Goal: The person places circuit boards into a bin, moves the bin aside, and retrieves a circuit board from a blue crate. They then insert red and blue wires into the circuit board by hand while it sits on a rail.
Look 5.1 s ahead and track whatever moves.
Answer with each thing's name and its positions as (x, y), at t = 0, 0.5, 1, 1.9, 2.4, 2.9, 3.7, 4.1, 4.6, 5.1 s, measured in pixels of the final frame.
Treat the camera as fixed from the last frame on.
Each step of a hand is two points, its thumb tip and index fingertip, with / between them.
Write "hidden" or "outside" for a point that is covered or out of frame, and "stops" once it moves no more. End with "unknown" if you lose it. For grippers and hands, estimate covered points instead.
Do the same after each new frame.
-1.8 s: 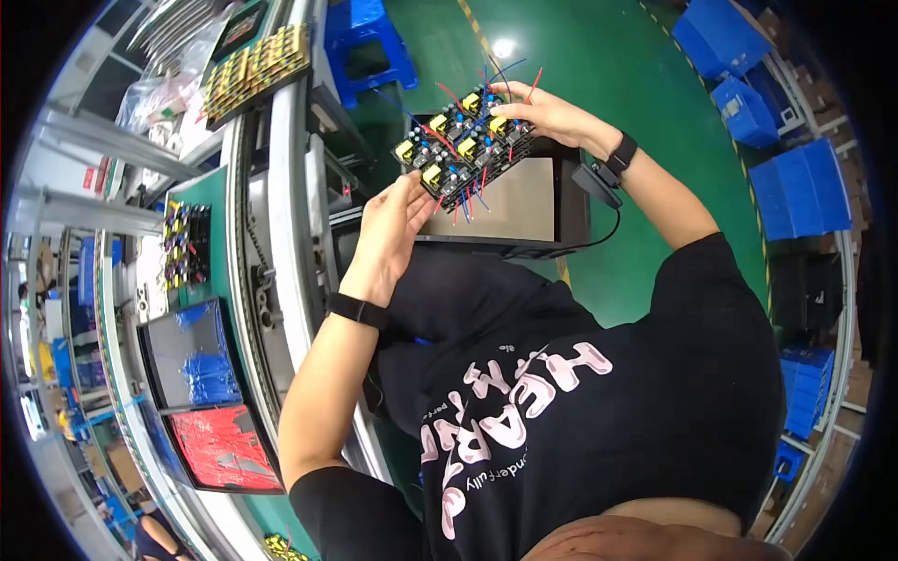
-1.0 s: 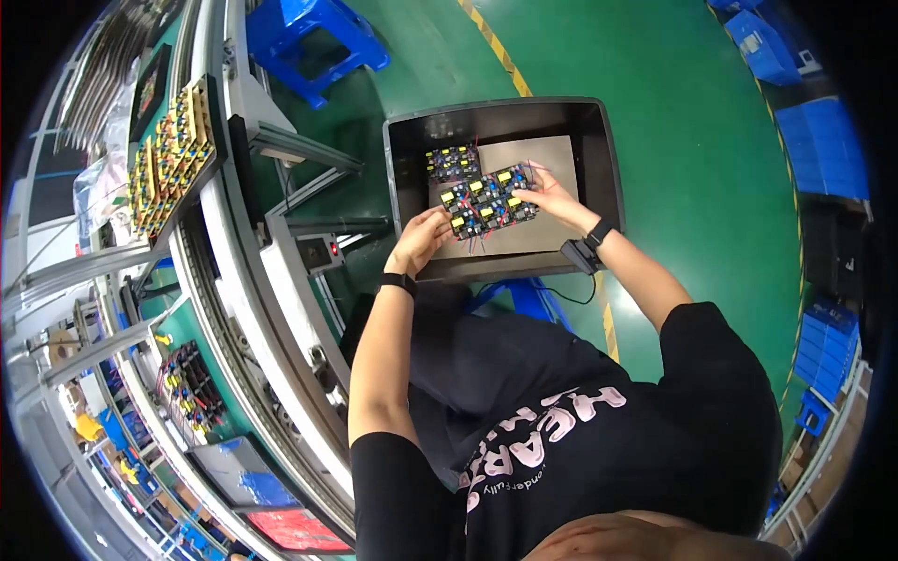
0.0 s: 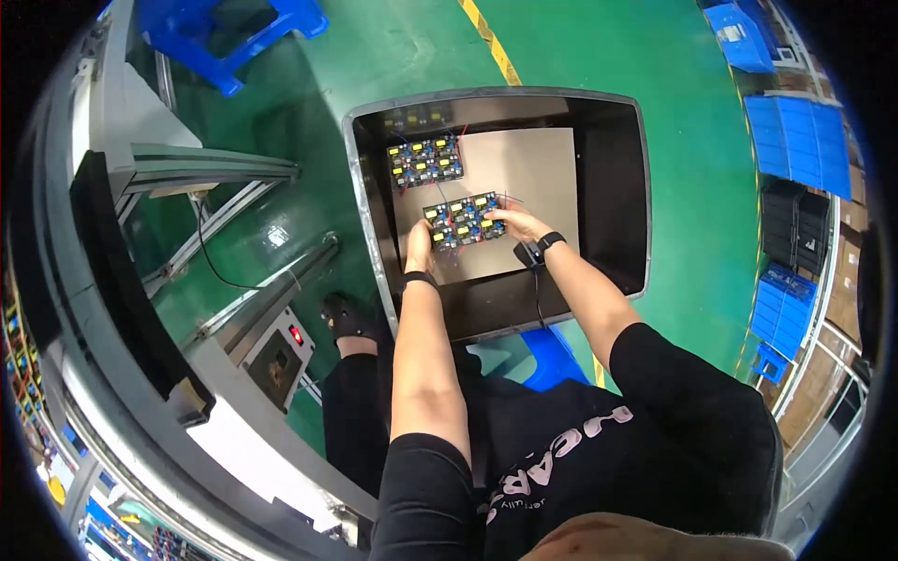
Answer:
circuit board panel with red and blue wires: (464, 222) (450, 214) (439, 217) (436, 222) (444, 216) (428, 217) (445, 230) stops
left hand: (433, 219)/(437, 220) (415, 214)/(427, 209) (400, 214)/(411, 213) (407, 220)/(412, 223) (413, 218)/(412, 221) (412, 214)/(408, 208) (463, 247)/(463, 242) (604, 422)/(597, 405) (557, 548)/(553, 547) outside
right hand: (483, 214)/(478, 200) (468, 208)/(462, 197) (455, 212)/(455, 199) (450, 218)/(454, 207) (458, 216)/(470, 201) (447, 213)/(458, 200) (481, 219)/(485, 199) (543, 246)/(531, 243) unknown

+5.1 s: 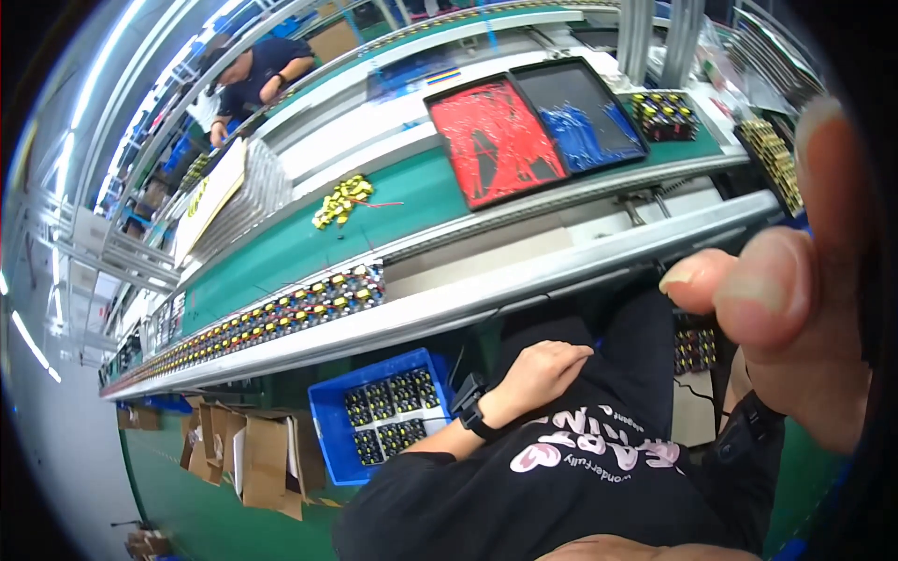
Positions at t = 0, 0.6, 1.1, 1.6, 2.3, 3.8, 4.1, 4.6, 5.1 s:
left hand: (581, 359)/(587, 350) (501, 292)/(502, 283) (523, 300)/(519, 293) (534, 348)/(526, 341) (434, 419)/(436, 420) (459, 396)/(458, 398) stops
right hand: (786, 365)/(797, 287) (559, 218)/(549, 210) (592, 242)/(593, 239) (604, 234)/(597, 231) (502, 298)/(467, 255) (560, 282)/(525, 238) (568, 279)/(537, 237) (570, 276)/(543, 235) (579, 282)/(546, 226)

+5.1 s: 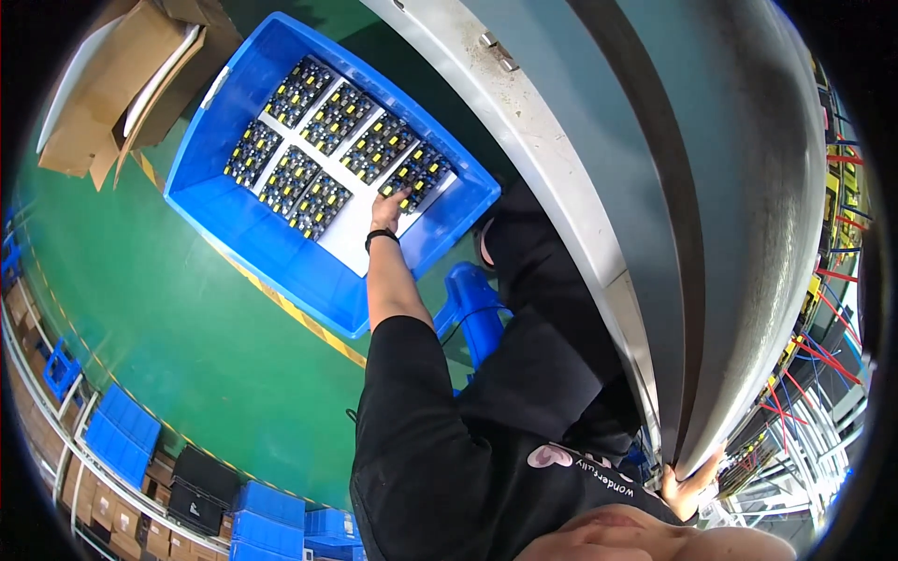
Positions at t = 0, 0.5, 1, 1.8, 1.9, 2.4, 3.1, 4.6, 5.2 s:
circuit board panel with yellow transformers: (415, 178) (414, 179) (378, 189) (357, 250) (365, 262) (608, 443) (719, 449) stops
left hand: (407, 191)/(401, 184) (403, 190)/(399, 182) (359, 218)/(364, 195) (377, 217)/(370, 205) (386, 228)/(379, 215) (585, 452)/(586, 418) (716, 424)/(719, 402) (712, 414)/(710, 395) (727, 421)/(714, 396)
right hand: (664, 464)/(715, 432) (667, 460)/(711, 425) (653, 440)/(700, 404) (669, 499)/(706, 476) (669, 501)/(703, 477) (698, 492)/(686, 472) (722, 446)/(718, 415) (716, 433)/(708, 424) (715, 426)/(708, 425)

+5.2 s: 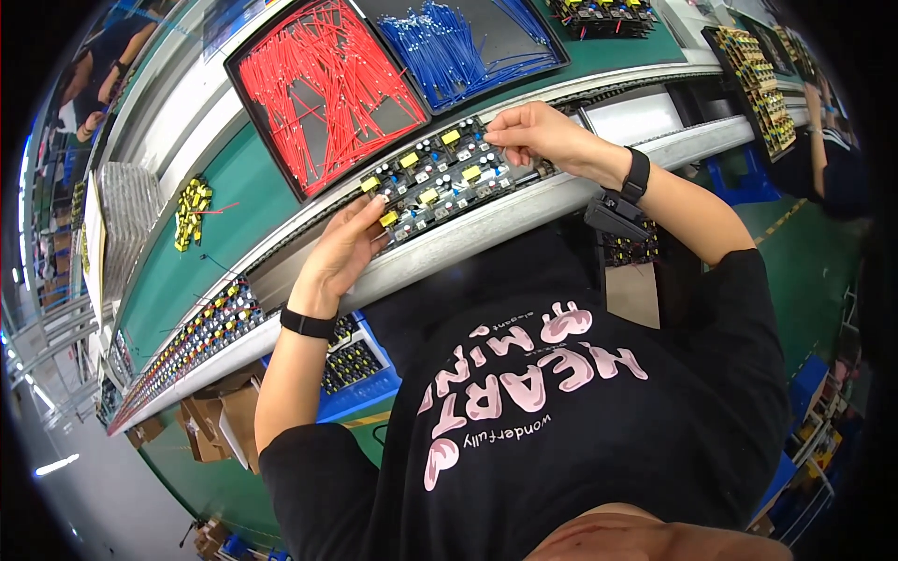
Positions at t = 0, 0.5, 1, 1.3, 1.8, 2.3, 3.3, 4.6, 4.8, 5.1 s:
circuit board panel with yellow transformers: (438, 177) (500, 143) (568, 131) (569, 129) (568, 131) (583, 115) stops
circuit board panel with yellow transformers: hidden (405, 196) (448, 179) (454, 174) (457, 173) (459, 172) stops
left hand: (379, 197)/(391, 191) (370, 191)/(385, 194) (408, 194)/(411, 183) (416, 189)/(418, 178) (406, 180)/(416, 180) (398, 185)/(405, 189) (418, 193)/(418, 182) stops
right hand: (484, 134)/(487, 146) (551, 113)/(551, 122) (605, 106)/(606, 113) (604, 107)/(605, 113) (608, 106)/(607, 114) (557, 123)/(542, 130) (531, 127)/(524, 128) (519, 137)/(521, 148) (520, 137)/(522, 148) (533, 129)/(532, 137)

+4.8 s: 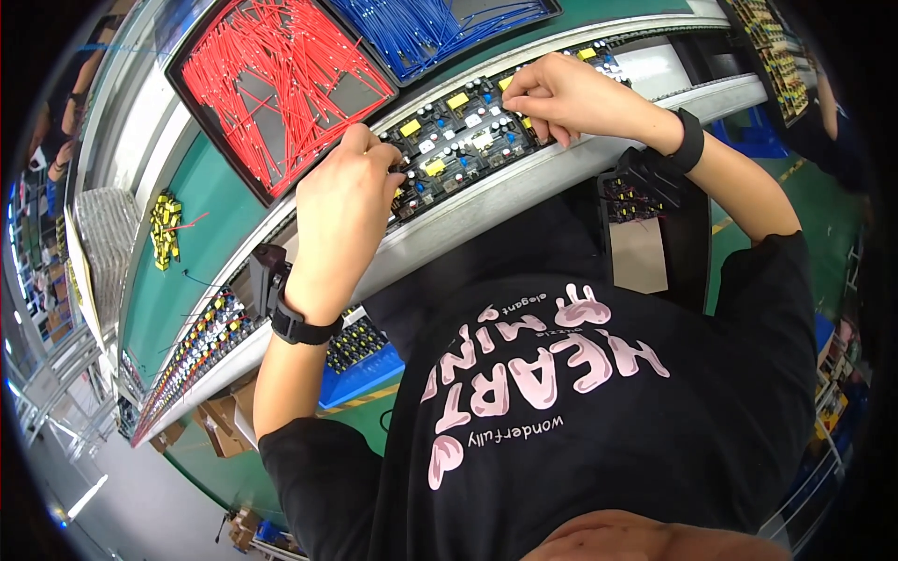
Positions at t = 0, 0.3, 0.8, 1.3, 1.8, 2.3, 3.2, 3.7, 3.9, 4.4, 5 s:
small black electronic component: hidden hidden (417, 207) (422, 233) (414, 175) (415, 172) (411, 173) hidden hidden hidden hidden
left hand: (397, 179)/(390, 165) (395, 178)/(391, 164) (404, 215)/(409, 179) (425, 240)/(369, 184) (393, 235)/(354, 206) (382, 231)/(367, 222) (385, 229)/(369, 223) (383, 230)/(372, 225) (381, 228)/(373, 224) (371, 227)/(362, 222) (358, 202)/(361, 192)
right hand: (506, 102)/(510, 113) (521, 93)/(521, 101) (477, 174)/(457, 166) (443, 233)/(422, 224) (430, 178)/(415, 165) (425, 164)/(413, 155) (423, 162)/(408, 154) (414, 169)/(409, 160) (412, 169)/(415, 161) (405, 168)/(402, 158) (512, 87)/(522, 89)

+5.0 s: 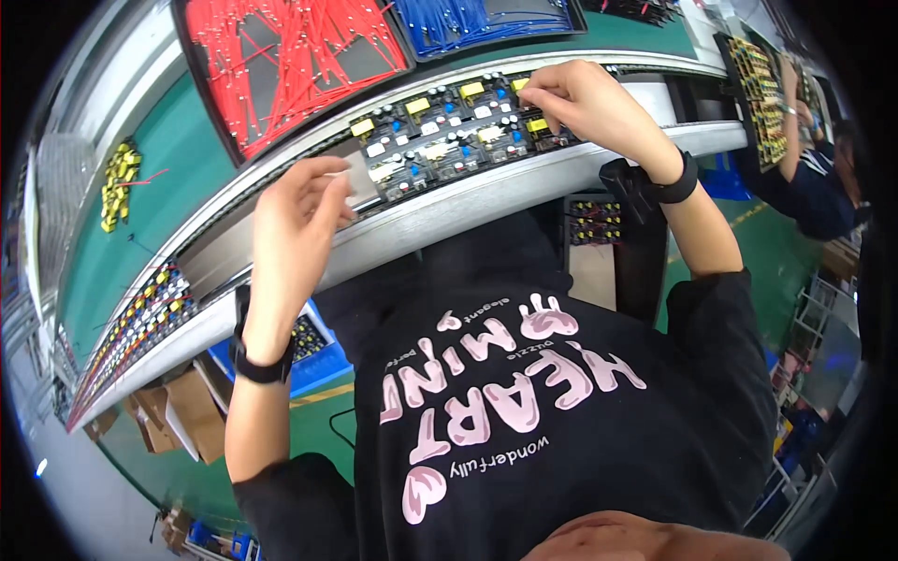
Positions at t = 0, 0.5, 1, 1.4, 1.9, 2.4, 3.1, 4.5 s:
circuit board panel with yellow transformers: (438, 137) (438, 137) (436, 140) (338, 177) (296, 220) (293, 208) (298, 209) (295, 200)
left hand: (343, 177)/(347, 169) (361, 161)/(361, 171) (356, 160)/(360, 171) (257, 210)/(267, 217) (237, 249)/(245, 254) (243, 232)/(250, 238) (249, 230)/(256, 239) (260, 234)/(257, 238)
right hand: (525, 92)/(531, 97) (516, 97)/(522, 113) (515, 101)/(518, 116) (425, 115)/(431, 132) (358, 185)/(366, 195) (362, 184)/(361, 176) (576, 93)/(549, 70) (610, 106)/(619, 83)

